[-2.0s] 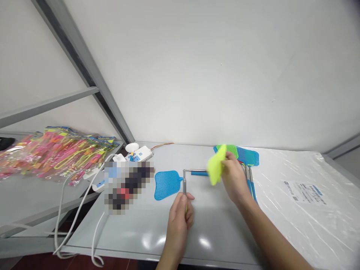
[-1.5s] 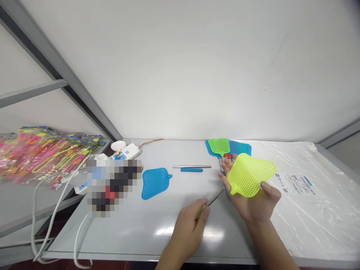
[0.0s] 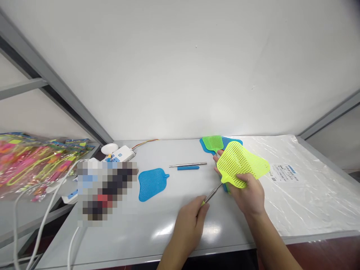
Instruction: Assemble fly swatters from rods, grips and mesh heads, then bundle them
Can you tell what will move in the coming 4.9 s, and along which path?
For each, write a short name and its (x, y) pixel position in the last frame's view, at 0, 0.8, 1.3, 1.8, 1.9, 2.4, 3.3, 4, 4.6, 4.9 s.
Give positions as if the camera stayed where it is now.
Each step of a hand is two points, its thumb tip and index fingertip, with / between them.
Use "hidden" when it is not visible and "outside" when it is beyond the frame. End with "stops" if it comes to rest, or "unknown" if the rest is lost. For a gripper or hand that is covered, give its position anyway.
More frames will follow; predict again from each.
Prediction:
neon yellow mesh swatter head: (241, 165) (237, 164) (246, 163) (236, 161) (235, 163) (241, 160) (227, 168) (264, 163) (349, 211) (347, 183)
telescopic rod with yellow grip: (205, 202) (207, 205) (209, 205) (214, 204) (209, 201) (214, 220) (209, 221) (210, 226) outside (216, 243)
left hand: (207, 204)/(211, 203) (206, 205)/(213, 217) (209, 204)/(214, 215) (213, 202)/(217, 217) (213, 201)/(212, 214) (217, 201)/(218, 219) (214, 197)/(217, 209) (213, 233)/(214, 247) outside (213, 250)/(211, 259)
right hand: (237, 172)/(233, 152) (239, 164)/(227, 153) (242, 164)/(232, 152) (235, 163)/(225, 154) (235, 164)/(226, 154) (239, 163)/(226, 156) (214, 190)/(202, 191) (226, 206)/(214, 211) (273, 244)/(252, 243) (265, 211)/(252, 219)

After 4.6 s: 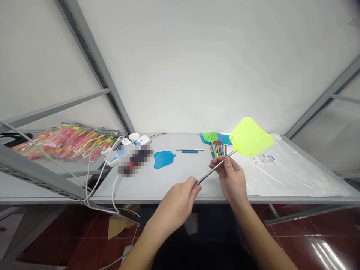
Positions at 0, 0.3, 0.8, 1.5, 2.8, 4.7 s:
neon yellow mesh swatter head: (250, 138) (259, 133) (263, 119) (278, 119) (272, 140) (258, 151)
telescopic rod with yellow grip: (198, 182) (200, 174) (204, 160) (212, 158) (185, 159) (170, 160)
left hand: (200, 186)/(199, 193) (199, 179)/(197, 187) (189, 169)/(185, 177) (184, 171)/(178, 178) (144, 160)/(144, 168) unknown
right hand: (223, 160)/(215, 162) (226, 153)/(220, 160) (225, 145)/(218, 148) (245, 140)/(239, 143) (234, 148)/(228, 150) (242, 149)/(235, 150)

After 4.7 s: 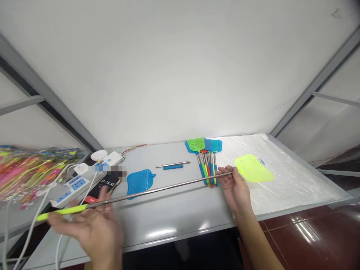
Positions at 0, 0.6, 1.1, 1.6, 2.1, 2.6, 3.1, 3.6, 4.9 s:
neon yellow mesh swatter head: (253, 169) (257, 169) (277, 165) (292, 165) (286, 157) (268, 166) (211, 160) (204, 168) (208, 139)
telescopic rod with yellow grip: (143, 194) (121, 195) (156, 181) (213, 174) (216, 173) (192, 181) (146, 186) (160, 187) (210, 161)
right hand: (235, 167)/(226, 167) (244, 164)/(235, 166) (235, 165)/(227, 167) (230, 169)/(224, 168) (220, 171)/(214, 172) (237, 164)/(227, 164) (226, 164)/(217, 160) (204, 169)/(208, 156) (207, 157)/(211, 168)

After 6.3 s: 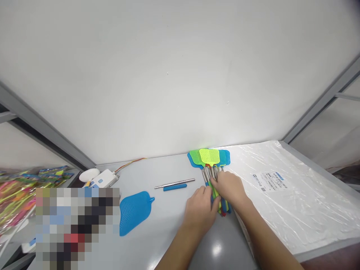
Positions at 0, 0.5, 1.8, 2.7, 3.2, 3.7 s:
telescopic metal rod: (175, 184) (175, 184) (174, 188) (176, 206) (168, 213) (163, 215)
blue handle grip: (175, 187) (175, 187) (179, 204) (162, 231) (160, 237) (160, 236)
left hand: (216, 197)/(213, 198) (221, 200)/(217, 192) (167, 210)/(168, 205) (166, 234)/(166, 229) (165, 233)/(169, 223) (164, 232)/(168, 220)
right hand: (214, 176)/(219, 183) (215, 177)/(219, 182) (176, 188)/(176, 188) (170, 218)/(169, 215) (164, 224)/(160, 222) (159, 231)/(151, 230)

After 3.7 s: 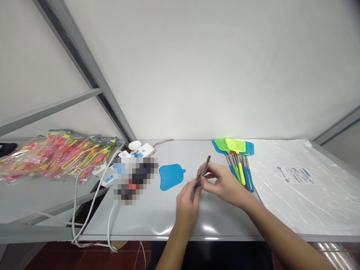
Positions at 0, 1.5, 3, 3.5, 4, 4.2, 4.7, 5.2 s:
blue mesh swatter head: (171, 176) (171, 176) (199, 186) (224, 149) (229, 147) (228, 148) (229, 147) (232, 148)
telescopic metal rod: (202, 173) (171, 187) (191, 130) (201, 163) (201, 164) (201, 164) (203, 170) (200, 172)
blue handle grip: (193, 192) (168, 207) hidden (194, 166) (194, 168) hidden hidden hidden
left hand: (200, 187)/(202, 181) (172, 198)/(178, 202) (196, 138)/(190, 137) (199, 163)/(195, 166) (200, 167)/(196, 169) (199, 167)/(195, 170) (201, 173)/(197, 177) (198, 175)/(196, 182)
right hand: (203, 180)/(198, 177) (180, 168)/(171, 170) (205, 192)/(214, 194) (228, 154)/(231, 158) (225, 153)/(226, 151) (222, 155)/(222, 154) (219, 159)/(218, 160) (224, 157)/(223, 157)

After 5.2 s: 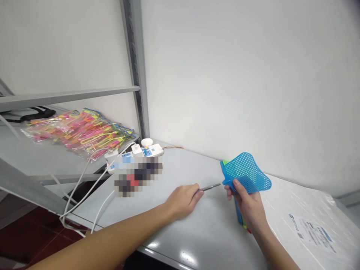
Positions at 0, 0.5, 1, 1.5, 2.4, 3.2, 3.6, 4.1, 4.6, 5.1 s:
blue mesh swatter head: (246, 174) (241, 173) (236, 173) (234, 181) (246, 188) (354, 202) outside (292, 185) (248, 170) (213, 171)
telescopic metal rod: (205, 189) (204, 191) (203, 189) (201, 193) (207, 202) (222, 194) (230, 196) (224, 196) (216, 191) (218, 195)
blue handle grip: hidden hidden hidden hidden (192, 208) (155, 191) (144, 189) (183, 202) (203, 199) hidden
left hand: (202, 191)/(197, 199) (202, 192)/(196, 201) (203, 191)/(197, 199) (198, 196)/(193, 201) (196, 208)/(194, 219) (159, 196)/(161, 193) (147, 190)/(147, 186) (191, 200)/(192, 202) (205, 201)/(206, 200) (202, 207)/(199, 190)
right hand: (235, 181)/(233, 181) (231, 182)/(229, 184) (226, 178)/(229, 196) (222, 185)/(224, 202) (224, 184)/(209, 187) (274, 185)/(264, 197) (309, 189)/(299, 204) (270, 186)/(246, 175) (236, 185)/(226, 178) (221, 206)/(220, 189)

